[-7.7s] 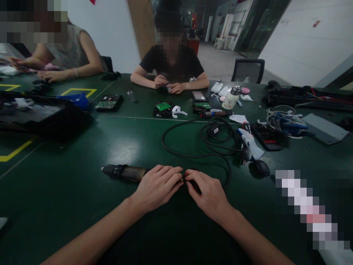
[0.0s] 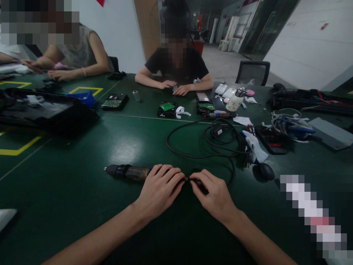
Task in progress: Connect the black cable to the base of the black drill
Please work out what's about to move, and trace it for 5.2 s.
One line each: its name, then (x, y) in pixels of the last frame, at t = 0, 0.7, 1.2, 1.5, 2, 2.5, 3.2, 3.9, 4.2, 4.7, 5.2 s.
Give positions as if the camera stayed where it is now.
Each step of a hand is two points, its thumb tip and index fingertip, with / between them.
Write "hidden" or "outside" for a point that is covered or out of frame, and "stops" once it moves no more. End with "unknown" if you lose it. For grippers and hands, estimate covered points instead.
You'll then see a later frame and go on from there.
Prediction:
right hand: (194, 181)/(190, 178) (191, 186)/(187, 182) (190, 186)/(187, 184) (190, 185)/(188, 187) (192, 184)/(191, 182) stops

